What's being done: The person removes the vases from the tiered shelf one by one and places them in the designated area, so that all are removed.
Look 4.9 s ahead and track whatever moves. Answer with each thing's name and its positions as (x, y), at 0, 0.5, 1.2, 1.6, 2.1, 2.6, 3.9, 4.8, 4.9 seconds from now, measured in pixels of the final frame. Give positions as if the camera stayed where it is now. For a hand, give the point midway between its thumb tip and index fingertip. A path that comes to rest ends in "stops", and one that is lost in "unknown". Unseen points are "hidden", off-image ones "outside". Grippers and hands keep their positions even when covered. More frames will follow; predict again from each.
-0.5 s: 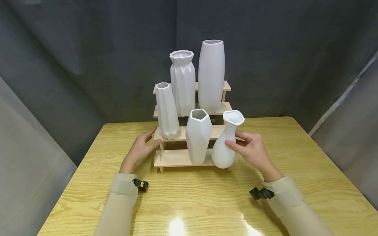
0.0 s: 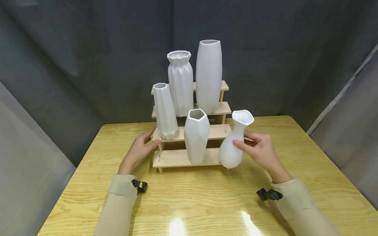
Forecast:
small white flared-neck vase: (235, 141) (245, 140) (256, 134) (254, 130) (249, 127) (245, 122) (236, 113) (231, 110) (232, 110)
right hand: (240, 136) (251, 136) (261, 131) (258, 126) (253, 122) (248, 118) (238, 110) (234, 107) (233, 107)

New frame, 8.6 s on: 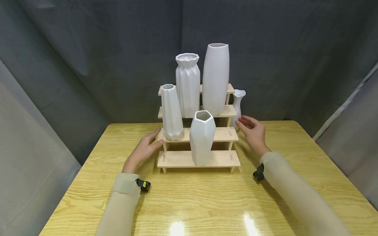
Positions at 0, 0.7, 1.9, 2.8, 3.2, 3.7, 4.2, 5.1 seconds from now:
right hand: (243, 119) (245, 122) (249, 126) (245, 133) (241, 135) (235, 136) (229, 137) (221, 138)

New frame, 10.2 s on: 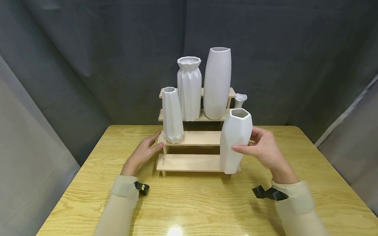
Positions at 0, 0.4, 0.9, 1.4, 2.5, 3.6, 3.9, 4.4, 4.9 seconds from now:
white faceted pentagonal vase: (235, 141) (243, 139) (250, 136) (255, 133) (260, 129) (256, 129) (255, 128) stops
right hand: (239, 139) (247, 136) (254, 133) (260, 131) (264, 125) (260, 126) (259, 124) stops

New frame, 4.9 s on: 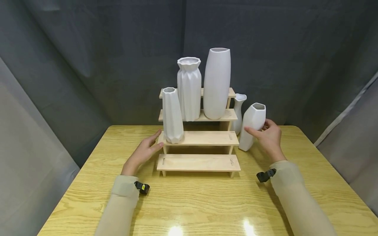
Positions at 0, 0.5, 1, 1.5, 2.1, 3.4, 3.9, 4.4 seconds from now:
white faceted pentagonal vase: (252, 127) (252, 126) (252, 123) (252, 121) (252, 119) stops
right hand: (257, 123) (256, 122) (256, 121) (257, 119) (257, 118) (257, 115) (257, 115) (259, 117)

